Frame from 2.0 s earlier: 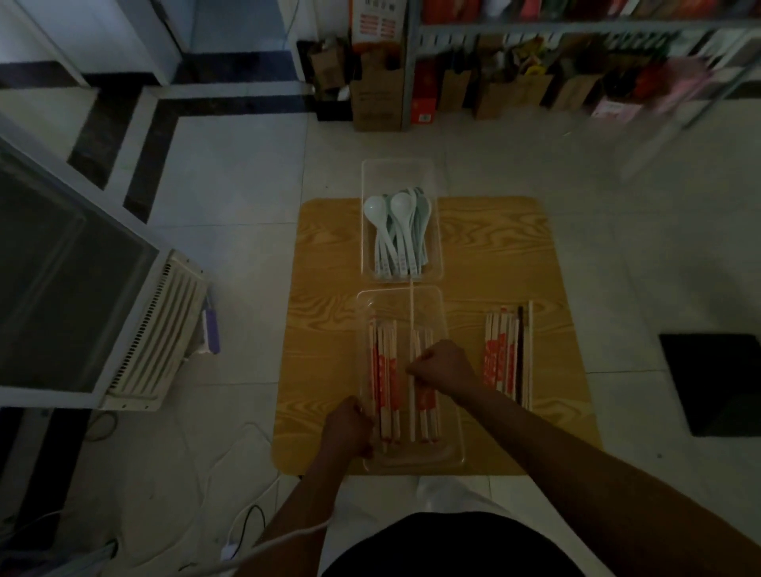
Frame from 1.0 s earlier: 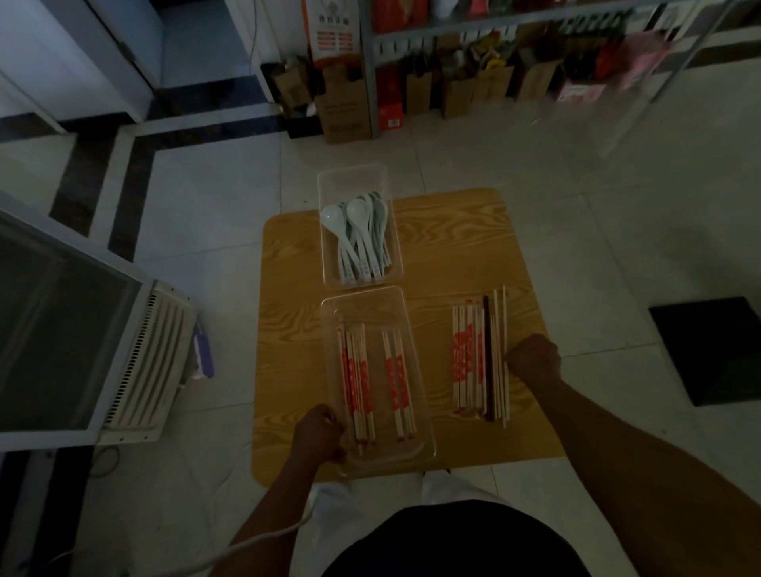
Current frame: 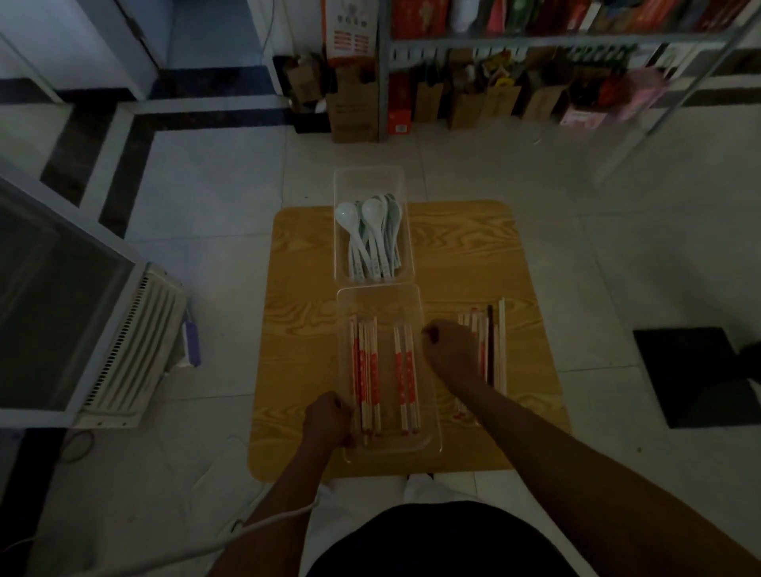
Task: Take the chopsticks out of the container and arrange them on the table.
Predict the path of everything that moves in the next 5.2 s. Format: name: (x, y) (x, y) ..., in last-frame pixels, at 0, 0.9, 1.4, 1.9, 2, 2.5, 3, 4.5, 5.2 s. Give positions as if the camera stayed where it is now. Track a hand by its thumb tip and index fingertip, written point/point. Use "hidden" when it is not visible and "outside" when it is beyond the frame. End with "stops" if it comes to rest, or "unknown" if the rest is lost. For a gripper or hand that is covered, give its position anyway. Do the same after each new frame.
chopsticks in red-printed wrapper: (376, 376) (376, 371) (503, 340) (508, 372) stops
chopsticks in red-printed wrapper: (401, 377) (401, 377) (401, 377) (401, 377) (401, 377) (401, 377) (398, 378) (513, 372) (511, 372)
right hand: (428, 334)/(424, 339) (375, 368)/(388, 370) (498, 343)/(499, 351) (512, 373)/(511, 383) (510, 372)/(508, 383) (494, 322)/(491, 331) (400, 372)/(396, 376) (512, 362)/(520, 378) (475, 314)/(470, 323)

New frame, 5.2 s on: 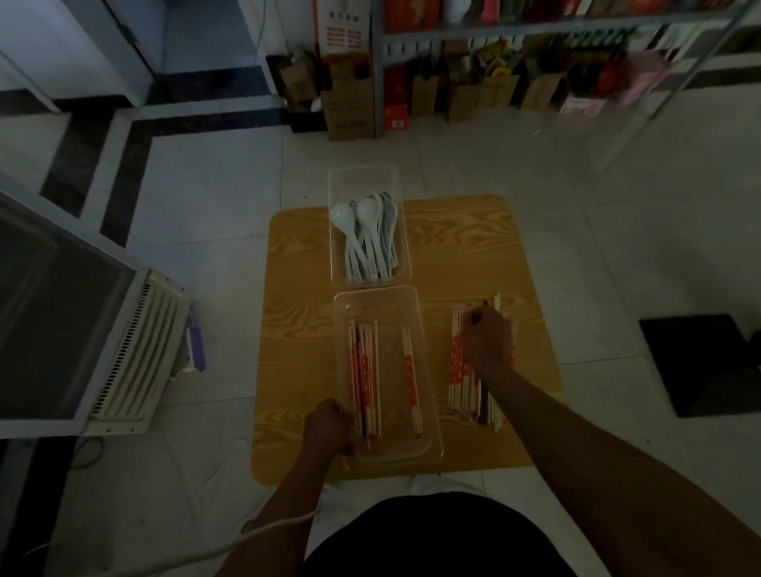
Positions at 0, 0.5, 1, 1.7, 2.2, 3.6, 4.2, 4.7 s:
chopsticks in red-printed wrapper: (411, 381) (403, 375) (405, 375) (387, 357) (539, 374) (510, 369) stops
bare wooden chopstick: hidden hidden hidden (412, 393) (412, 393) (412, 393) (389, 382) (380, 382)
right hand: (473, 311)/(469, 321) (398, 367)/(397, 370) (401, 369)/(403, 363) (389, 348)/(392, 361) (533, 347)/(540, 375) (403, 343)/(404, 347) (383, 382)/(403, 364) (382, 375)/(384, 378)

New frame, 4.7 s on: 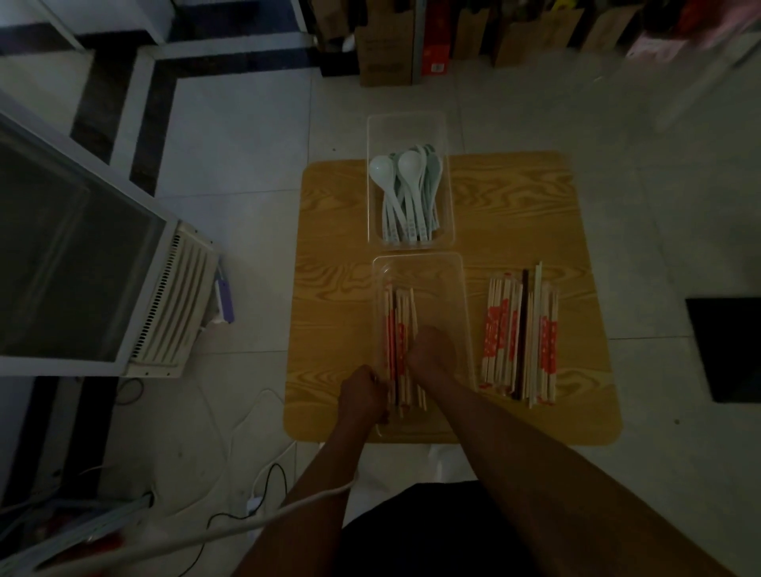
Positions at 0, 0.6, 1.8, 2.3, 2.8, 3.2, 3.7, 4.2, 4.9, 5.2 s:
bare wooden chopstick: (419, 352) (555, 303) hidden hidden hidden hidden hidden hidden hidden hidden
bare wooden chopstick: (416, 348) (416, 348) (416, 348) (419, 345) (419, 340) (434, 328) (598, 345) (582, 347) (597, 347) (597, 347)
left hand: (384, 386)/(380, 384) (383, 383)/(380, 386) (385, 387)/(379, 387) (387, 386)/(379, 387) (383, 383)/(380, 388) (383, 384)/(379, 387) (386, 384)/(380, 387) (383, 383)/(377, 384) (403, 356)/(388, 349) (414, 357)/(401, 362)
right hand: (418, 344)/(419, 346) (546, 290)/(551, 300) (493, 275)/(491, 287) (416, 355)/(415, 351) (421, 348)/(417, 354) (432, 339)/(437, 347) (586, 360)/(593, 371) (571, 360)/(576, 371) (464, 358)/(473, 362) (463, 363)/(469, 369)

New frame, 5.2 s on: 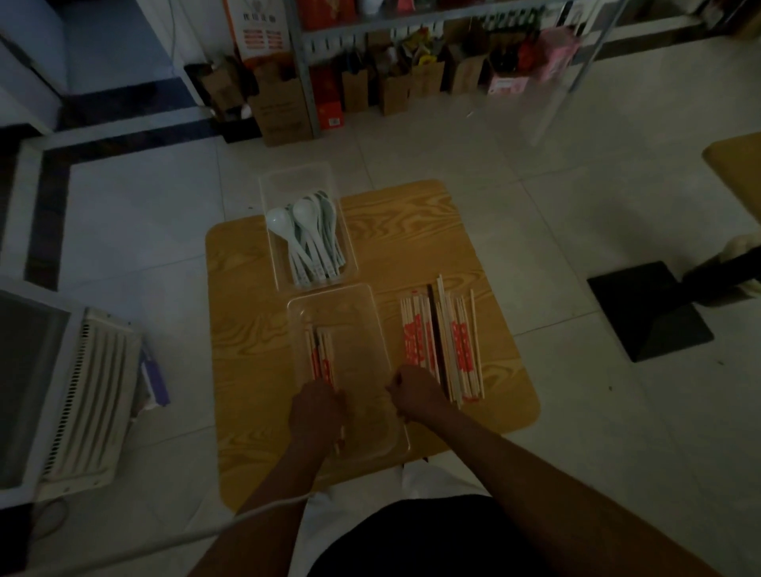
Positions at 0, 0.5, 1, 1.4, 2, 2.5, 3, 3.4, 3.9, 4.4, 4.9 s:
chopsticks in red-printed wrapper: hidden hidden (339, 373) (396, 363) (470, 350) (473, 346) (470, 344) (470, 344) (470, 344) (470, 344) hidden
dark chopsticks in clear wrapper: (321, 369) (321, 369) (321, 369) (321, 369) (321, 369) (321, 369) (321, 369) (348, 373) (335, 369) (376, 347) (472, 346)
left hand: (340, 389)/(329, 397) (346, 391)/(346, 394) (347, 389)/(347, 406) (392, 376)/(390, 387) (398, 369)/(400, 369) (346, 390)/(339, 394) (340, 392)/(335, 395) (343, 400)/(343, 404) (347, 380)/(350, 393) (371, 370)/(370, 382) (403, 356)/(407, 366)
right hand: (386, 383)/(395, 387) (392, 388)/(398, 395) (392, 386)/(399, 403) (392, 353)/(396, 371) (472, 351)/(473, 355) (482, 345)/(478, 351) (484, 342)/(479, 345) (441, 333)/(440, 338) (365, 354)/(371, 360) (377, 346)/(380, 351) (469, 348)/(478, 355)

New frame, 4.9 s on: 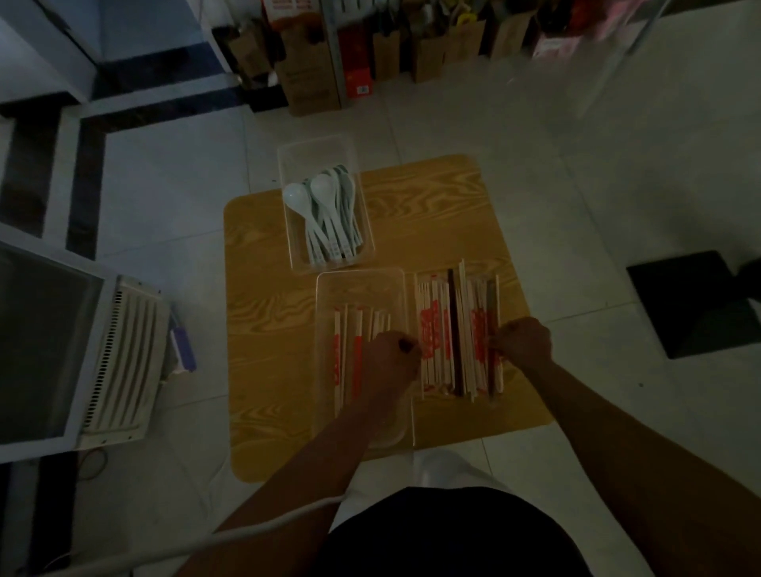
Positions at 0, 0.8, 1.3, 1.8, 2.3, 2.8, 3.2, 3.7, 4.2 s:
dark chopsticks in clear wrapper: (491, 340) (495, 333) (482, 334) (465, 336) stops
chopsticks in red-printed wrapper: hidden (378, 364) (378, 364) (378, 365) (372, 367) (398, 302) (492, 331) (480, 331) (473, 330)
left hand: (416, 345)/(420, 356) (432, 335)/(434, 340) (351, 328)/(354, 327) (308, 369)/(308, 381) (309, 375)/(308, 393) stops
right hand: (488, 339)/(497, 347) (492, 336)/(503, 345) (456, 299)/(465, 314) (363, 361)/(365, 370) (366, 355)/(368, 358) (400, 308)/(404, 315) (485, 327)/(496, 330) (468, 311)/(485, 315) (358, 345)/(365, 354)

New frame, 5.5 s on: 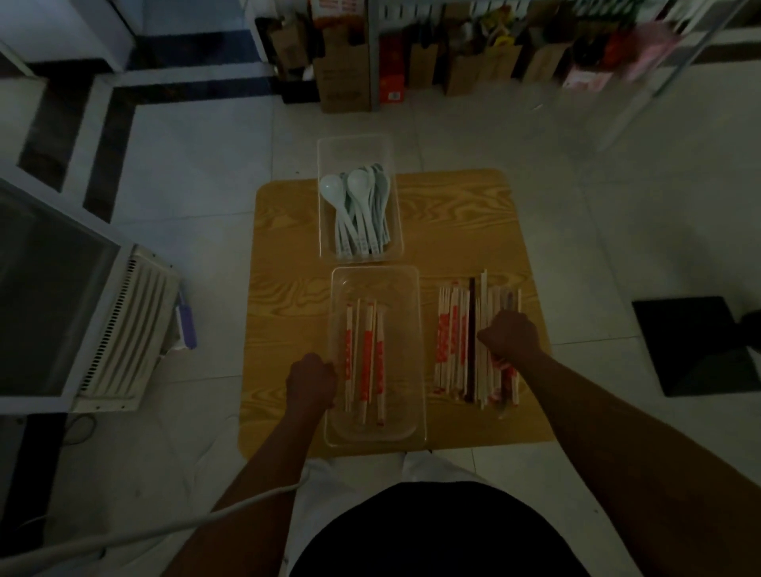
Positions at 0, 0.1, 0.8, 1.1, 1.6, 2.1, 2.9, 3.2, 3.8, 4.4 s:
chopsticks in red-printed wrapper: (380, 364) (380, 364) (380, 364) (380, 364) (382, 363) (397, 325) (444, 339) stops
right hand: (483, 336)/(492, 345) (476, 337)/(486, 345) (484, 332)/(487, 340) (412, 296)/(421, 310) (379, 350)/(377, 358) (399, 326)/(404, 335) (447, 342)/(452, 352) (449, 333)/(452, 345) (362, 337)/(377, 341) (365, 347)/(377, 352)

